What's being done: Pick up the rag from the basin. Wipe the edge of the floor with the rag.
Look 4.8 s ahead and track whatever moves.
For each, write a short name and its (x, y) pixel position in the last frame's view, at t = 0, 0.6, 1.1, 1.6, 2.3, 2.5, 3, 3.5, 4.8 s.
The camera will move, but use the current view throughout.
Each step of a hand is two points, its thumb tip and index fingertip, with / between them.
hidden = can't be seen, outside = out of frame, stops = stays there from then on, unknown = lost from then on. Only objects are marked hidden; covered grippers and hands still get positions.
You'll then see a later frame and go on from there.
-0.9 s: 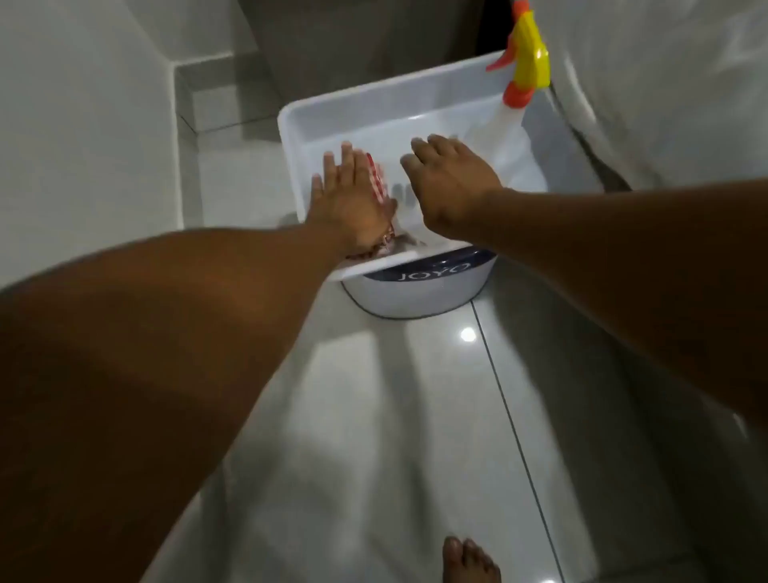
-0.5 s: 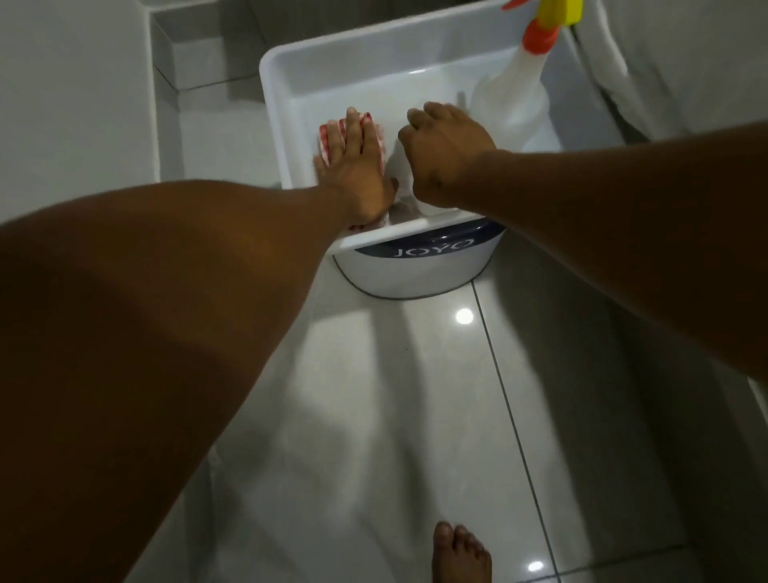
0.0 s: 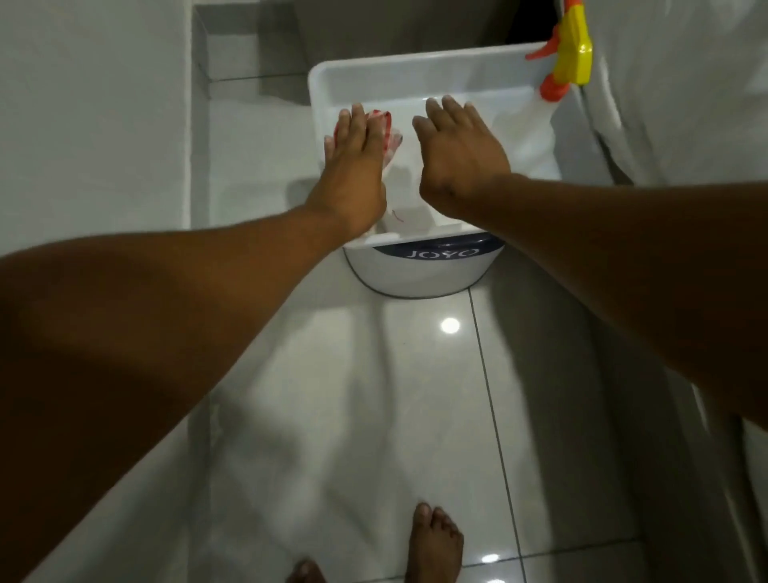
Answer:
red and white checkered rag: (366, 147) (240, 434) (232, 476) (233, 459) (233, 447) (231, 406) (236, 407) (231, 403) (227, 344)
left hand: (374, 176)/(376, 102) (234, 466)/(238, 412) (251, 498)/(237, 460) (251, 472)/(234, 445) (256, 461)/(236, 433) (244, 415)/(232, 389) (247, 426)/(241, 393) (245, 416)/(232, 387) (251, 353)/(227, 329)
right hand: (429, 161)/(420, 109) (279, 425)/(266, 381) (294, 421)/(294, 388) (277, 401)/(288, 360) (286, 399)/(289, 360) stops

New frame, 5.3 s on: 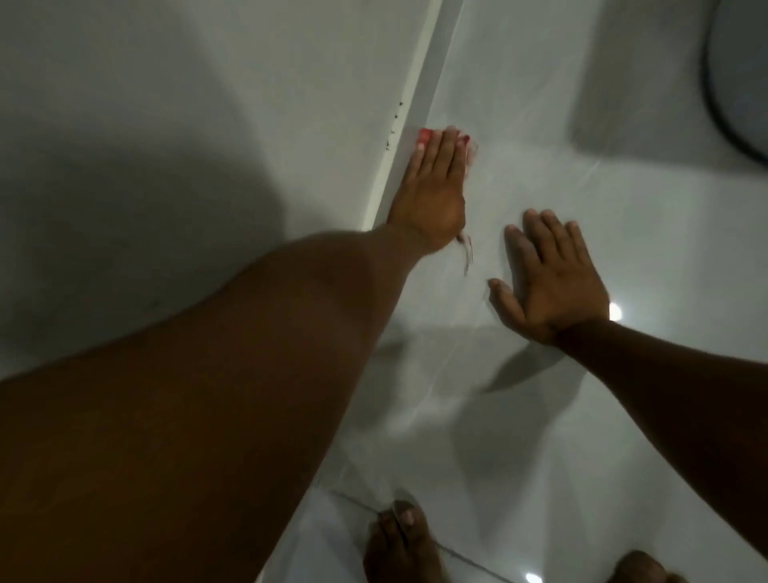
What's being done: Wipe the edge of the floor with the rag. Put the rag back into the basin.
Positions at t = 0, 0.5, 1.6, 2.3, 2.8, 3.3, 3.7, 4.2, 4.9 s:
red and white checkered rag: (440, 161) (420, 225) (411, 254) (433, 180) (398, 306) (437, 172) (406, 283) outside outside
left hand: (454, 188)/(455, 138) (441, 254)/(436, 205) (426, 272)/(430, 233) (461, 203)/(450, 159) (419, 336)/(411, 295) (447, 209)/(451, 153) (398, 321)/(422, 270) unknown
right hand: (495, 278)/(517, 225) (496, 279)/(518, 227) (495, 279)/(518, 225) (495, 282)/(518, 229) (494, 282)/(517, 228) (495, 280)/(517, 227) (509, 272)/(526, 223) unknown

